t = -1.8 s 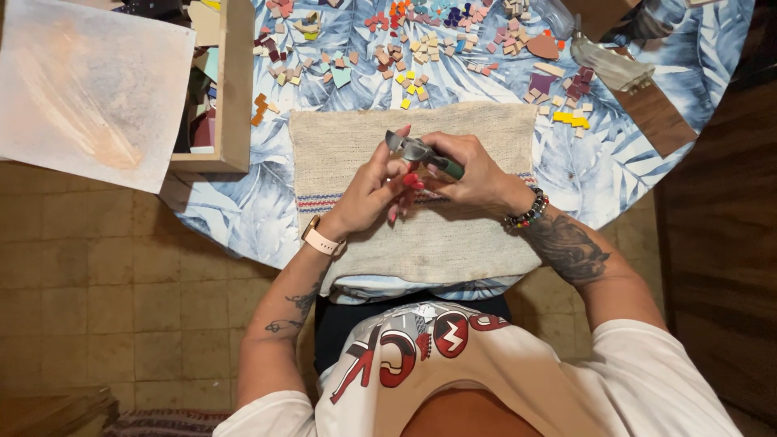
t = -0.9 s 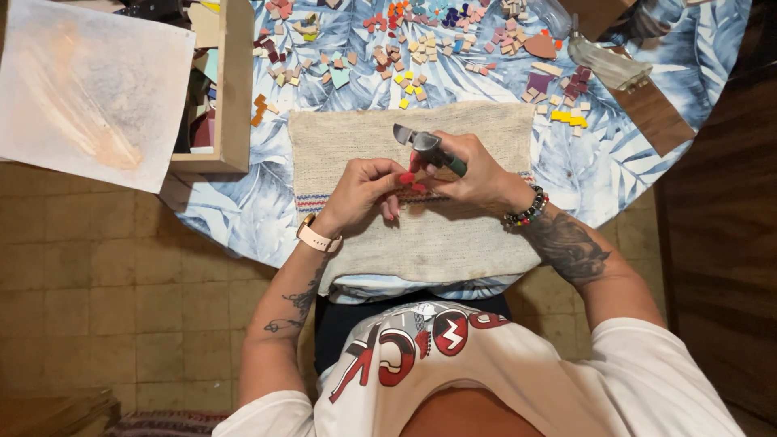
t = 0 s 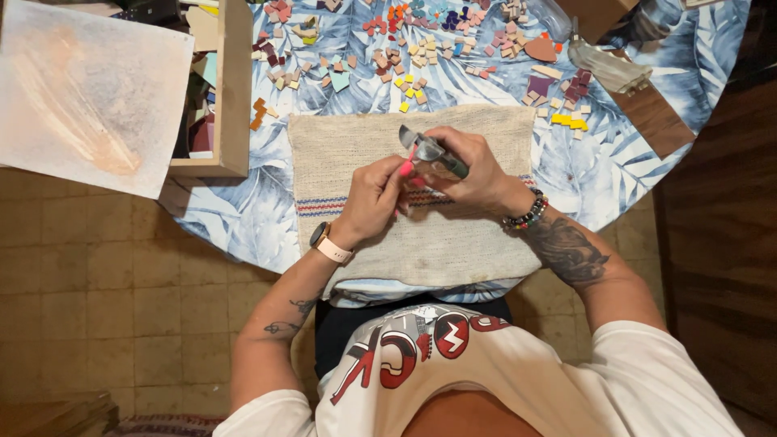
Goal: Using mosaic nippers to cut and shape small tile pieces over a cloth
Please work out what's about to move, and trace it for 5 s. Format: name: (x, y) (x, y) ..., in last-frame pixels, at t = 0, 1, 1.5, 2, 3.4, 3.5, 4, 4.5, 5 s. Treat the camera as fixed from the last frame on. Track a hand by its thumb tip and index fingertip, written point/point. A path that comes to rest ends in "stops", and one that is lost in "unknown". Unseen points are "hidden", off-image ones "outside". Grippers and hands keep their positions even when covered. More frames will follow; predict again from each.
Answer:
small yellow tile piece: (405, 166) (380, 157) (382, 153) (383, 154) stops
left hand: (407, 163)/(417, 182) (369, 155)/(376, 177) (366, 153)/(382, 170) (371, 153)/(382, 167) (376, 153)/(382, 171) stops
right hand: (417, 173)/(416, 141) (443, 167)/(440, 146) (446, 164)/(450, 153) (451, 159)/(451, 152) (454, 162)/(450, 154) (454, 162)/(450, 154) (446, 158)/(452, 153) stops

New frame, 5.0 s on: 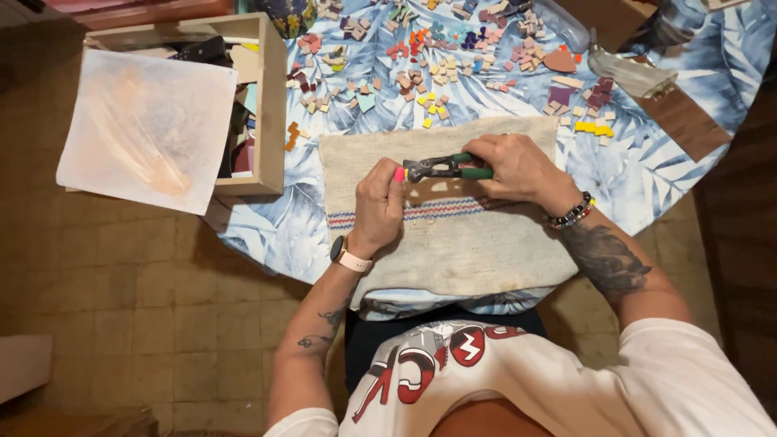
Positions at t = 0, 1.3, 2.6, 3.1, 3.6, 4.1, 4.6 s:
green-handled mosaic nippers: (448, 168) (460, 121) (468, 134) (537, 77) (545, 71) (527, 93) (465, 129)
small yellow tile piece: (406, 174) hidden (303, 212) stops
left hand: (397, 172)/(403, 183) (402, 151)/(394, 147) (286, 229)/(275, 217) (401, 145)/(401, 131) (427, 114)/(423, 102) (443, 164)/(445, 156) (417, 141)/(409, 132)
right hand: (465, 175)/(472, 159) (472, 150)/(471, 129) (469, 148)/(470, 132) (514, 103)/(503, 116) (519, 94)/(504, 104) (506, 115)/(501, 123) (487, 150)/(485, 134)

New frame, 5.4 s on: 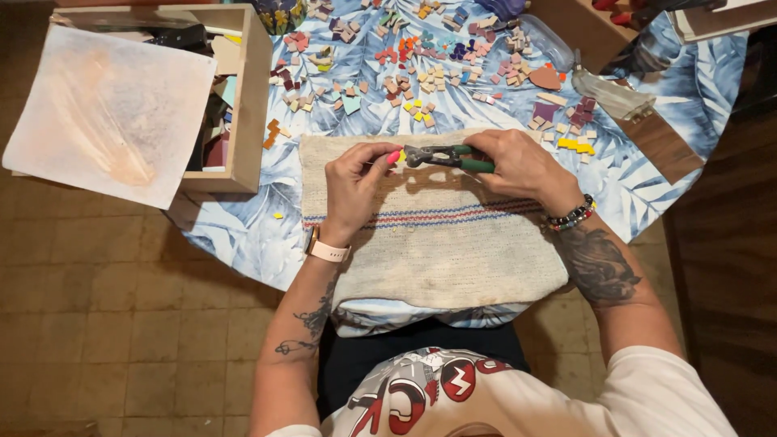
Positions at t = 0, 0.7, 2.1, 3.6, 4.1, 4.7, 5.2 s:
left hand: (393, 152)/(397, 148) (397, 153)/(402, 149) (399, 159)/(400, 173) (396, 165)/(397, 178) stops

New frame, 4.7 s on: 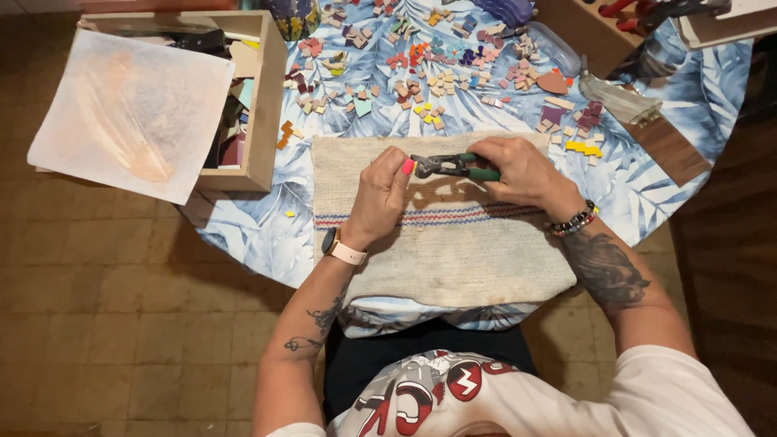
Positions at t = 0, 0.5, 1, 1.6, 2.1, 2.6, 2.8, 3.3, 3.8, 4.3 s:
green-handled mosaic nippers: (455, 165) (458, 165) (455, 178) (456, 182) (452, 167) (457, 175) (456, 172) stops
right hand: (476, 180)/(469, 158) (477, 176)/(472, 156) (470, 182)/(469, 164) (476, 189)/(470, 172) (471, 181)/(470, 165) (471, 180)/(474, 169) (472, 178)/(479, 171) (477, 177)/(478, 164) (474, 175)/(480, 166) (473, 174)/(484, 169)

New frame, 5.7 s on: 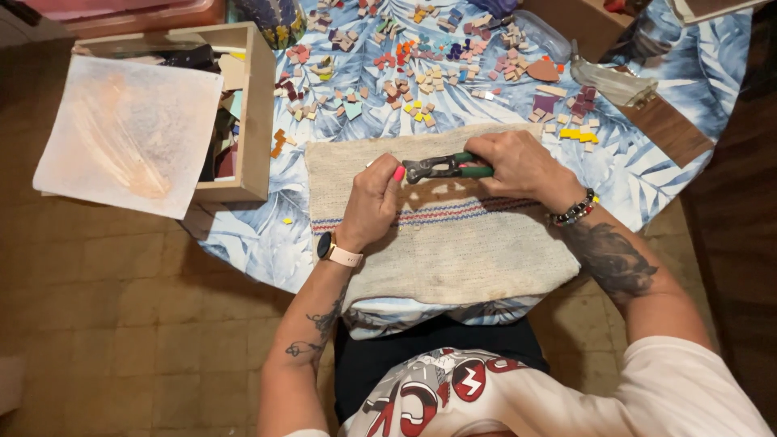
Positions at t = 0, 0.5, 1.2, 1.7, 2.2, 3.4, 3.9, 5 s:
green-handled mosaic nippers: (447, 168) (444, 164) (446, 165) (447, 165) (447, 163) (467, 111) (467, 112) (457, 150)
left hand: (399, 169)/(401, 183) (397, 164)/(399, 179) (399, 165)/(399, 181) (399, 165)/(399, 181) (396, 163)/(398, 180) (374, 146)/(387, 146) (388, 150)/(404, 148) (386, 143)/(393, 136)
right hand: (465, 164)/(476, 163) (472, 175)/(464, 159) (477, 174)/(468, 162) (470, 171)/(468, 166) (468, 173)/(467, 160) (464, 138)/(457, 150) (457, 137)/(466, 156) (477, 159)/(474, 141)

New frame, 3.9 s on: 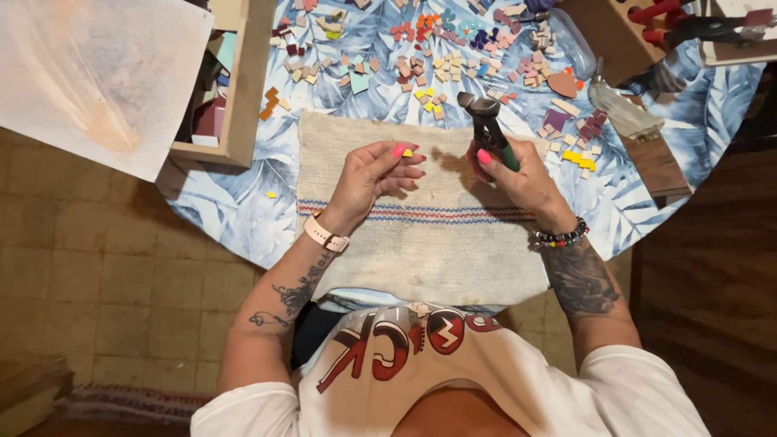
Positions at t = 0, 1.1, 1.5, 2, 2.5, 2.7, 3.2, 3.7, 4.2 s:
green-handled mosaic nippers: (489, 130) (465, 157) (458, 163) (453, 166) stops
left hand: (397, 148)/(413, 147) (399, 145)/(407, 137) (413, 152)/(410, 147) (408, 152)/(406, 150) (408, 155)/(407, 153) (406, 154)/(407, 153) (396, 146)/(406, 159) (404, 155)/(406, 173) (403, 155)/(404, 178)
right hand: (473, 154)/(477, 174) (483, 172)/(484, 152) (472, 177)/(474, 153) (472, 184)/(466, 155) (472, 186)/(467, 162) (473, 186)/(467, 163) (473, 186)/(467, 164) (473, 183)/(467, 163) (473, 185)/(469, 170)

